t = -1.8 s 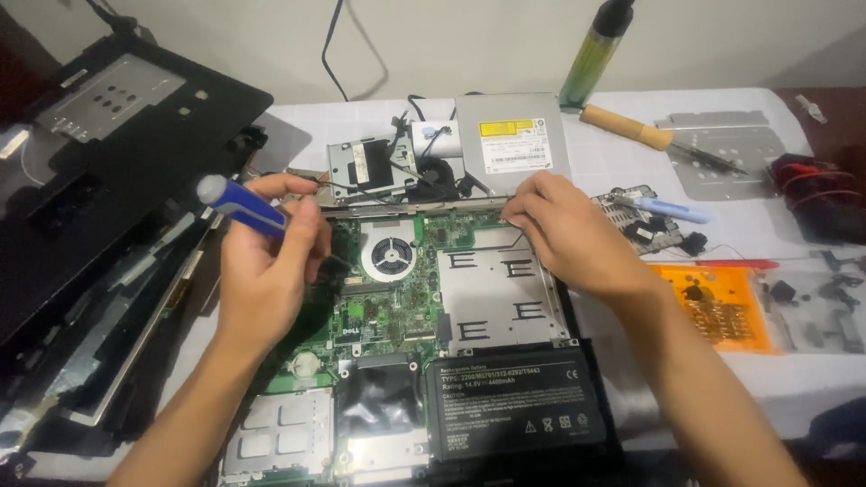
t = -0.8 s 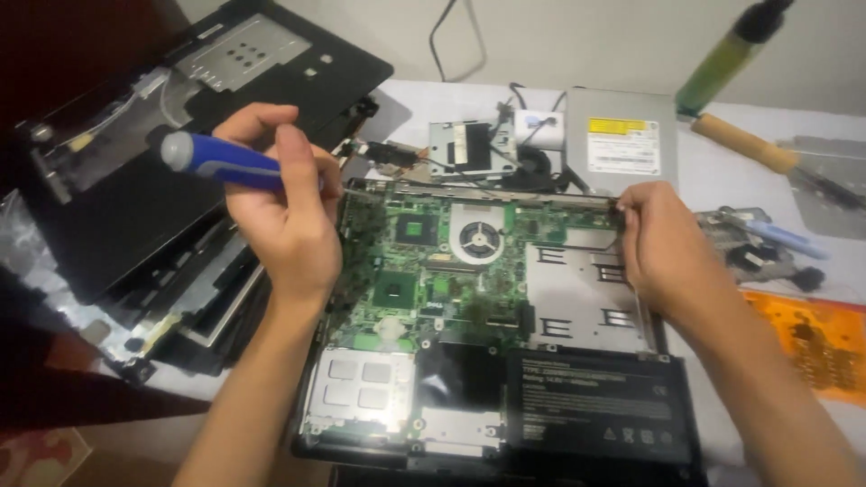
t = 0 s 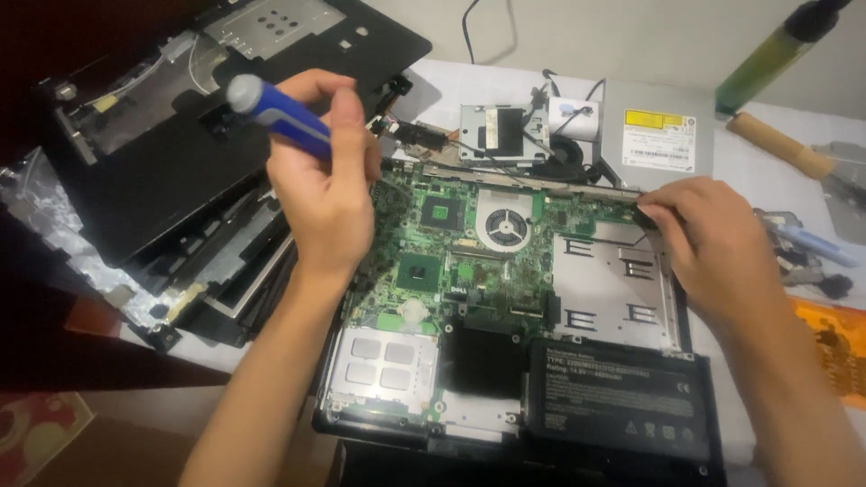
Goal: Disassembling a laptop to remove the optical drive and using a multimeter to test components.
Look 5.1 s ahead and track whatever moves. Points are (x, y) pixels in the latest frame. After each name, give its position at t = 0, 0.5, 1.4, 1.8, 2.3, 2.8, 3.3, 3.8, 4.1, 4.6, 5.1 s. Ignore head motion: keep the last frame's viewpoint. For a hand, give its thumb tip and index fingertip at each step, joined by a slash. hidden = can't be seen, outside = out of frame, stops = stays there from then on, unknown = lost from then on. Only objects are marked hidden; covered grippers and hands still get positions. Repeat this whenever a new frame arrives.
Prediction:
blue-handled screwdriver: (304, 130) (390, 151) (434, 186) (431, 215) (516, 321) (519, 320) (533, 324) (531, 310) (522, 267) (451, 173) (255, 64)
black laptop battery: (620, 396) (620, 396) (620, 396) (618, 405) (632, 410) (671, 415) (692, 350) (648, 316) (632, 289) (507, 166) (317, 91)
left hand: (353, 105)/(352, 99) (397, 134)/(430, 125) (442, 164)/(457, 158) (435, 218)/(452, 183) (514, 349)/(563, 320) (530, 344)/(561, 326) (542, 331)/(570, 303) (546, 321)/(559, 297) (574, 310)/(518, 264) (475, 269)/(446, 182) (321, 143)/(265, 89)
right hand: (650, 212)/(644, 205) (652, 215)/(646, 205) outside/(719, 437) (712, 442)/(718, 425) (709, 433)/(712, 423) (754, 454)/(765, 445) (815, 355)/(751, 315) (748, 270)/(712, 294) (739, 251)/(715, 280) (673, 169)/(598, 154) (600, 211)/(572, 206)

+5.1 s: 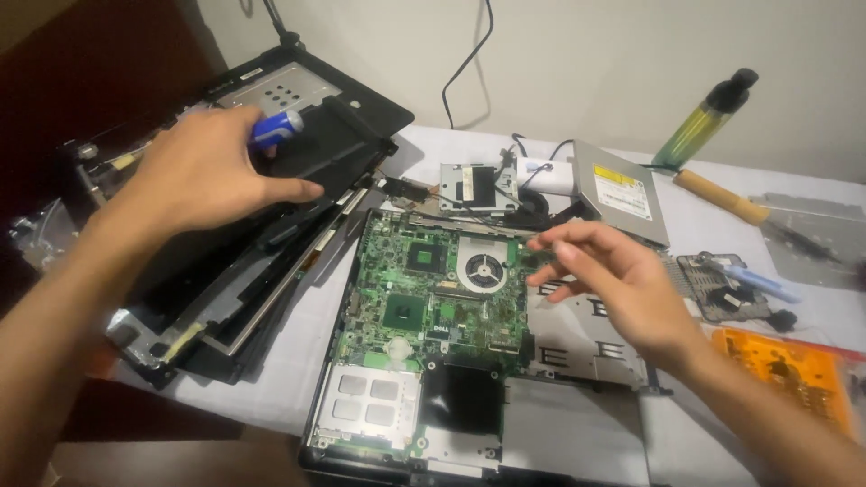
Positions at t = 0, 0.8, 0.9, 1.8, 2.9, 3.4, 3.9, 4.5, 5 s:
blue-handled screwdriver: (268, 131) (269, 150) (267, 147) (278, 159) (419, 276) (358, 226) (326, 199) (347, 265) (366, 277)
black laptop battery: (318, 152) (309, 151) (307, 148) (303, 129) (266, 151) stops
left hand: (321, 194)/(274, 150) (318, 195)/(265, 175) (314, 192)/(261, 169) (321, 167)/(285, 175) (421, 309)/(421, 297) (414, 247)/(393, 253) (364, 193)/(371, 181) (381, 307)/(346, 302) (343, 304)/(344, 295)
right hand: (561, 250)/(537, 247) (565, 252)/(548, 247) (564, 254)/(549, 251) (557, 267)/(541, 264) (483, 315)/(478, 287) (482, 316)/(473, 293) (481, 317)/(473, 294) stops

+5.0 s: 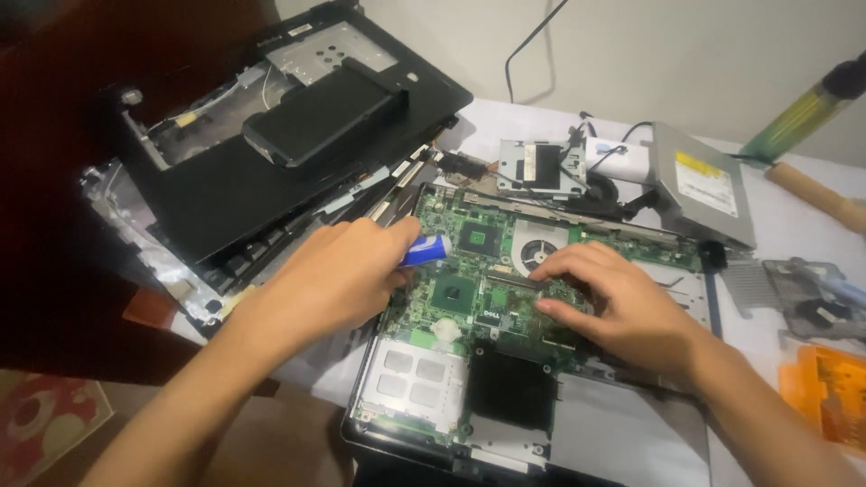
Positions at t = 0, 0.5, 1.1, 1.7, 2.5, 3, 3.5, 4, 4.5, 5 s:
blue-handled screwdriver: (419, 252) (425, 243) (410, 234) (356, 288) (363, 289) (390, 295) (412, 292) (422, 304) stops
left hand: (394, 276)/(396, 267) (381, 269)/(398, 265) (390, 268)/(396, 257) (373, 303)/(373, 294) (382, 297)/(376, 305) (399, 304)/(388, 297) (410, 312)/(391, 300) (413, 306)/(392, 305) (410, 301)/(389, 308) (394, 303)/(397, 301)
right hand: (542, 306)/(531, 285) (543, 303)/(531, 284) (542, 305)/(531, 281) (424, 313)/(422, 306) (408, 303)/(397, 288) (412, 297)/(404, 290) (419, 291)/(404, 280) (432, 293)/(409, 285) (430, 292)/(407, 285) (440, 290)/(411, 284)

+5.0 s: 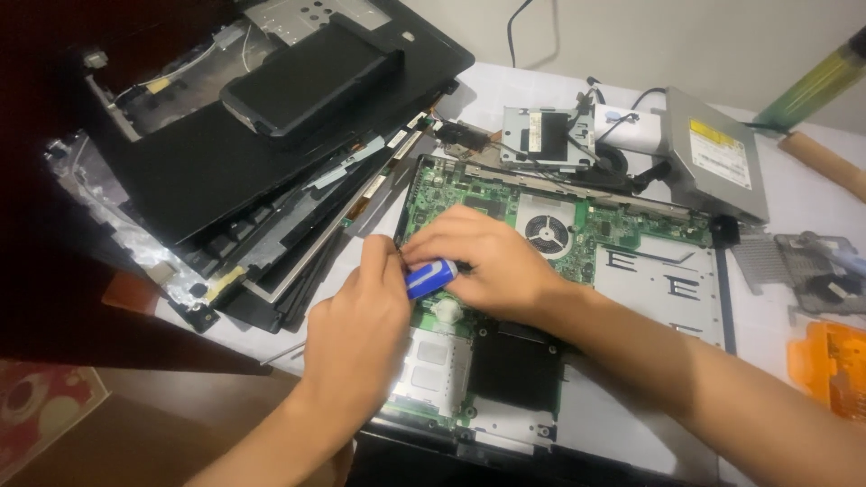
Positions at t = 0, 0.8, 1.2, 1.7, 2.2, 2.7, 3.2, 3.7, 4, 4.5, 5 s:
blue-handled screwdriver: (422, 280) (414, 280) (361, 266) (360, 261) (375, 250) (528, 114) (490, 115) (489, 134) (468, 130) (461, 126) (451, 96)
left hand: (388, 280)/(391, 279) (401, 294)/(386, 278) (381, 275)/(376, 257) (373, 267)/(371, 257) (419, 254)/(417, 248) (623, 161)/(625, 123) (522, 136)/(527, 119) (486, 147)/(500, 106) (469, 149)/(476, 106) (430, 167)/(473, 134) (486, 156)/(496, 141)
right hand: (437, 266)/(405, 260) (431, 265)/(407, 249) (415, 271)/(403, 252) (408, 275)/(395, 242) (424, 325)/(421, 261) (616, 221)/(599, 219) (657, 195)/(649, 180) (744, 173)/(735, 158) outside/(858, 133) outside outside

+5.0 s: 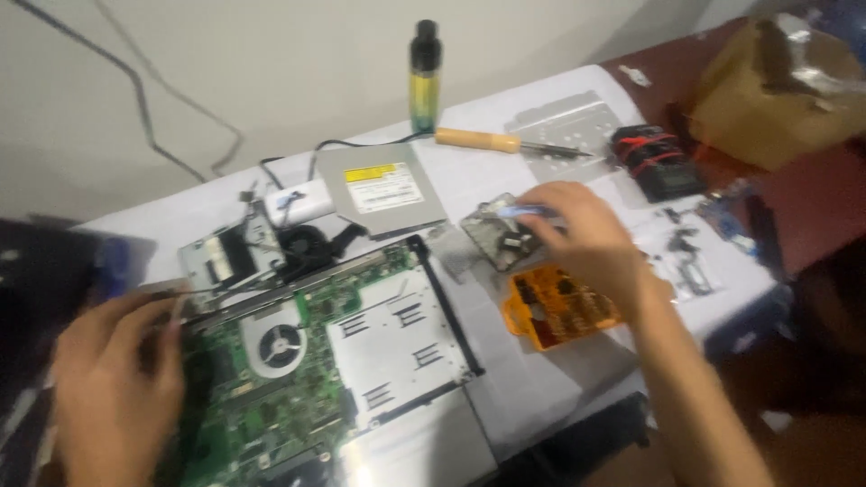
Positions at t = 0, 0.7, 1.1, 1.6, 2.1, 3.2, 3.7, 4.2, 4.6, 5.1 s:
black multimeter with red and black leads: (654, 162) (654, 162) (662, 159) (701, 132) (550, 155) (375, 361) (359, 242) (389, 282) (350, 258) (323, 260)
left hand: (174, 322)/(172, 305) (178, 306)/(180, 304) (193, 316)/(193, 312) (183, 325)/(186, 313) (275, 402)/(276, 295) (395, 434)/(349, 251) (361, 380)/(392, 347) (241, 355)/(175, 246) (310, 420)/(330, 412) (367, 449)/(366, 347)
right hand: (522, 218)/(517, 204) (645, 233)/(643, 215) (651, 184)/(700, 143) (672, 158)/(707, 95) (531, 237)/(553, 104) (388, 486)/(340, 304) (348, 358)/(340, 173) (397, 379)/(376, 224) (356, 374)/(334, 221) (336, 387)/(316, 212)

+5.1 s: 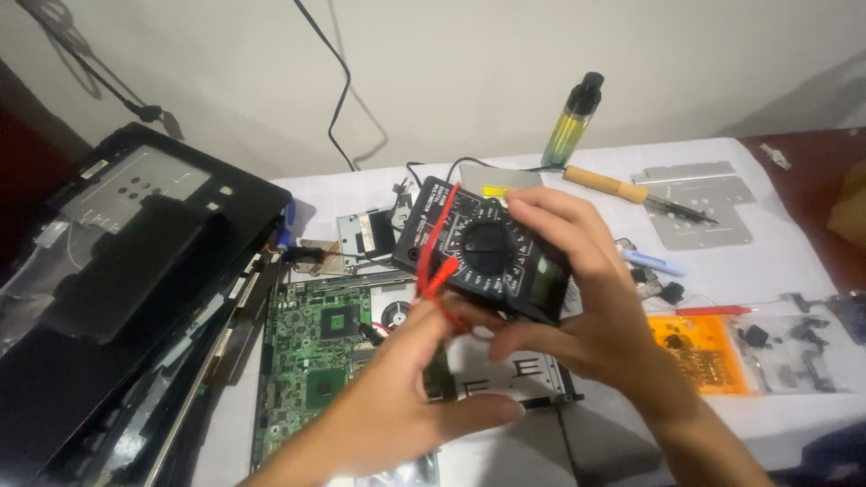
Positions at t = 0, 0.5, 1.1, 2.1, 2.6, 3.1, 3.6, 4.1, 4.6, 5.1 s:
black multimeter with red and black leads: (487, 250) (500, 266) (510, 253) (427, 334) (449, 299) (379, 243) (275, 299) (282, 337) (309, 362) (287, 402)
left hand: (519, 406)/(513, 329) (357, 279)/(339, 231) (230, 277)/(210, 183) (343, 336)/(363, 285) (218, 380)/(291, 326) (353, 288)/(372, 223) (284, 347)/(282, 311) (301, 379)/(248, 303) (318, 390)/(266, 343) (493, 430)/(488, 385)
right hand: (482, 355)/(514, 207) (496, 347)/(527, 228) (525, 287)/(540, 223) (476, 377)/(468, 274) (475, 324)/(495, 226) (453, 262)/(511, 80) (597, 258)/(591, 219) (727, 232)/(624, 194) (564, 223)/(500, 212) (459, 274)/(403, 248)

